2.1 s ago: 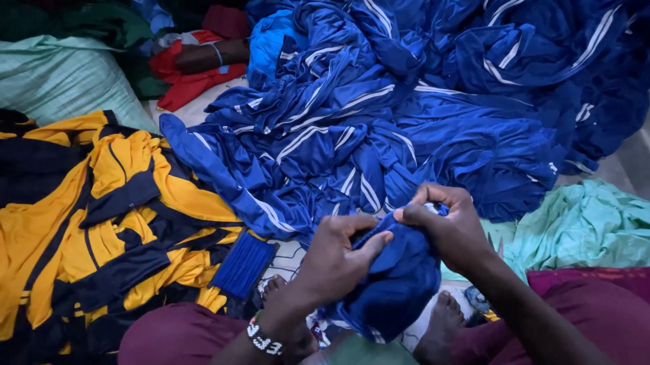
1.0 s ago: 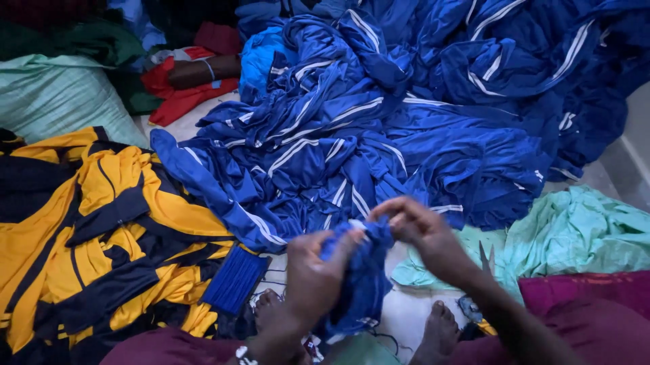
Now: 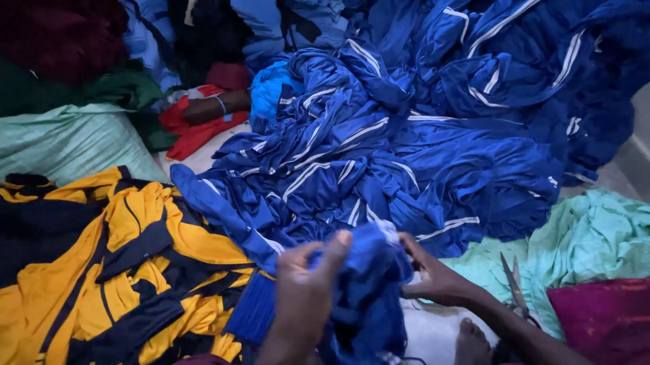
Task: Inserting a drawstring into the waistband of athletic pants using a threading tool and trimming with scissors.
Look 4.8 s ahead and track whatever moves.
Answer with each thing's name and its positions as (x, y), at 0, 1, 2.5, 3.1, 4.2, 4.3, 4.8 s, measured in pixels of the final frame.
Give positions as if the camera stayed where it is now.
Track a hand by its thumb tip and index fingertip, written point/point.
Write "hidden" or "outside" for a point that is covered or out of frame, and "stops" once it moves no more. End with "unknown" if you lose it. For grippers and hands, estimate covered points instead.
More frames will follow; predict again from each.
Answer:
blue athletic pants with white stripes: (366, 294) (361, 289) (380, 296) (394, 293) (369, 315) (373, 314) (376, 329)
left hand: (344, 239)/(348, 274) (341, 237)/(349, 255) (375, 260)/(376, 253) (385, 260)/(388, 275) (367, 233)/(347, 210) (361, 237)/(342, 213) (374, 247)/(376, 283)
right hand: (392, 294)/(390, 233) (397, 277)/(374, 221) (377, 264)/(369, 247) (408, 230)/(416, 229) (369, 256)/(346, 241) (366, 262)/(344, 253) (384, 240)/(359, 240)

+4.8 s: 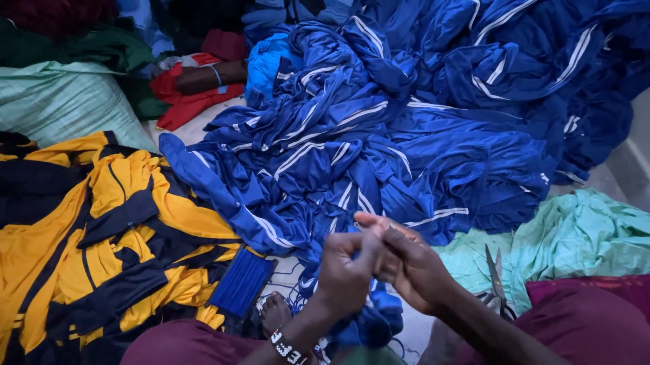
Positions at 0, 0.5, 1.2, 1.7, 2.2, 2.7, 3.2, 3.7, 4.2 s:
blue athletic pants with white stripes: (371, 316) (366, 282) (341, 288) (341, 281) (353, 265) (357, 250) (363, 248) (369, 253) (361, 258)
blue drawstring cord: (301, 296) (301, 296) (308, 337) (317, 338) (308, 331) (306, 325) (313, 327) stops
left hand: (375, 234)/(375, 270) (360, 234)/(371, 245) (338, 232)/(334, 252) (331, 224)/(335, 212) (343, 226)/(343, 214) (315, 224)/(322, 213) (319, 217)/(325, 208) (334, 221)/(330, 220) (342, 231)/(334, 201)
right hand: (385, 228)/(359, 226) (419, 205)/(398, 215) (415, 238)/(408, 243) (378, 210)/(377, 225) (371, 209)/(383, 204) (389, 190)/(417, 184) (399, 189)/(424, 186) (399, 193)/(424, 188) (381, 225)/(400, 209)

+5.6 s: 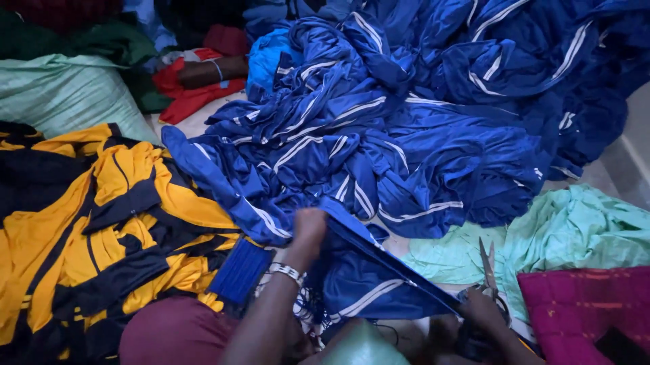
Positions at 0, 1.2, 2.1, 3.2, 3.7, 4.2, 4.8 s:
blue athletic pants with white stripes: (371, 279) (377, 267) (375, 273) (371, 275) (366, 270) (355, 267) (355, 259)
large metal scissors: (490, 279) (488, 272) (428, 238) (398, 285) (371, 279) (346, 252) (334, 250)
blue drawstring cord: (310, 312) (310, 312) (310, 312) (317, 319) (317, 315) (319, 306) (317, 294)
thin metal threading tool: hidden hidden hidden hidden (407, 324) (381, 302) hidden
left hand: (318, 211)/(322, 223) (347, 222)/(353, 240) (355, 237)/(363, 243) (334, 245)/(331, 234) (320, 235)/(308, 215) (312, 229)/(302, 212) (302, 229)/(290, 215)
right hand: (454, 303)/(466, 310) (476, 292)/(490, 295) (446, 247)/(444, 258) (399, 310)/(413, 308) (380, 291)/(391, 303) (360, 263)/(359, 273) (337, 266)/(354, 257)

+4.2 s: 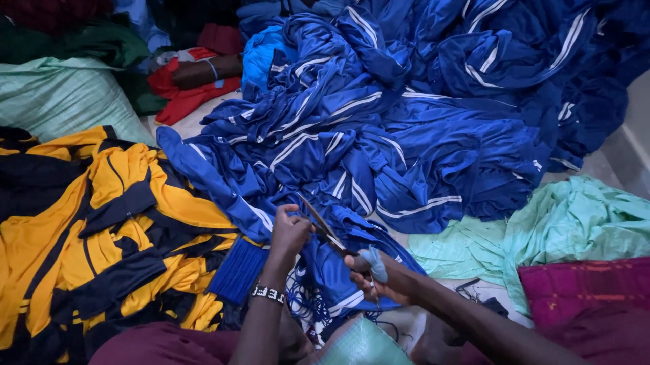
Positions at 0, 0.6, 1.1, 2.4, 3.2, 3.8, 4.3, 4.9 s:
blue athletic pants with white stripes: (350, 262) (350, 254) (361, 261) (360, 267) (372, 149) (230, 179) (16, 224) (16, 224)
large metal scissors: (340, 246) (328, 242) (463, 249) stops
blue drawstring cord: (307, 299) (305, 291) (299, 280) (299, 280) (328, 299) (316, 307) (301, 315) (290, 281)
thin metal threading tool: (375, 296) hidden hidden hidden hidden (386, 314) hidden hidden
left hand: (307, 224)/(298, 208) (297, 224)/(286, 211) (306, 227)/(302, 215) (367, 240)/(368, 213) (289, 59)/(291, 63) unknown
right hand: (354, 257)/(353, 268) (332, 261)/(349, 252) (452, 265)/(477, 268) (396, 279)/(403, 281) (383, 297)/(389, 330) (377, 302)/(390, 303) (370, 209)/(391, 214) (385, 187)/(384, 196)

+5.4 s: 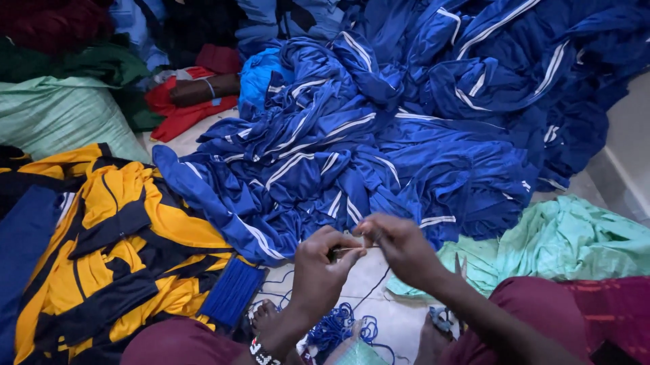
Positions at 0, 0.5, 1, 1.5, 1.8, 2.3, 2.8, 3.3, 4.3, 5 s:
blue drawstring cord: (333, 324) (333, 326) (335, 327) (334, 327) (328, 337) (325, 339) (329, 336) (329, 337) (329, 334) (326, 332)
thin metal threading tool: (350, 248) (360, 260) (350, 257) (351, 265) (351, 268) (353, 242) (354, 242) (354, 243) (355, 242) (346, 238)
left hand: (361, 254)/(359, 252) (354, 245)/(355, 245) (351, 240)/(361, 241) (352, 236)/(359, 228) (356, 235)/(364, 232) (353, 236)/(363, 238) (356, 240)/(361, 237) (354, 241)/(362, 236) (355, 243)/(363, 246) (347, 232)/(354, 228)
right hand: (368, 227)/(362, 236) (370, 230)/(362, 220) (361, 234)/(354, 229) (363, 228)/(357, 220) (364, 227)/(358, 222) (361, 232)/(357, 227) (362, 232)/(355, 224) (361, 232)/(361, 235) (363, 236)/(357, 227) (355, 241)/(350, 226)

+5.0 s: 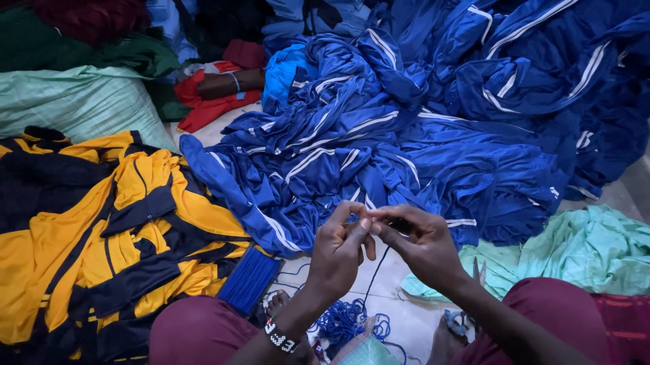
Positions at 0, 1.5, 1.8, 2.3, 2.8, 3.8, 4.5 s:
blue drawstring cord: (340, 320) (339, 319) (334, 313) (322, 307) (326, 301) (358, 265) (348, 292)
thin metal threading tool: (366, 228) (364, 276) (363, 263) (368, 217) (388, 199) (398, 202) (394, 212)
blue athletic pants with white stripes: (442, 190) (442, 190) (442, 190) (442, 190) (442, 190) (457, 199) (458, 171)
left hand: (367, 222)/(373, 219) (375, 248)/(382, 241) (368, 239)/(374, 235) (378, 220)/(383, 219) (394, 200)/(402, 201) (397, 206)/(391, 202) (389, 201)/(386, 202)
right hand: (375, 232)/(370, 217) (378, 231)/(366, 232) (388, 224)/(374, 233) (390, 220)/(387, 220) (415, 180)/(396, 177) (476, 184)/(481, 194) (492, 116)/(496, 125)

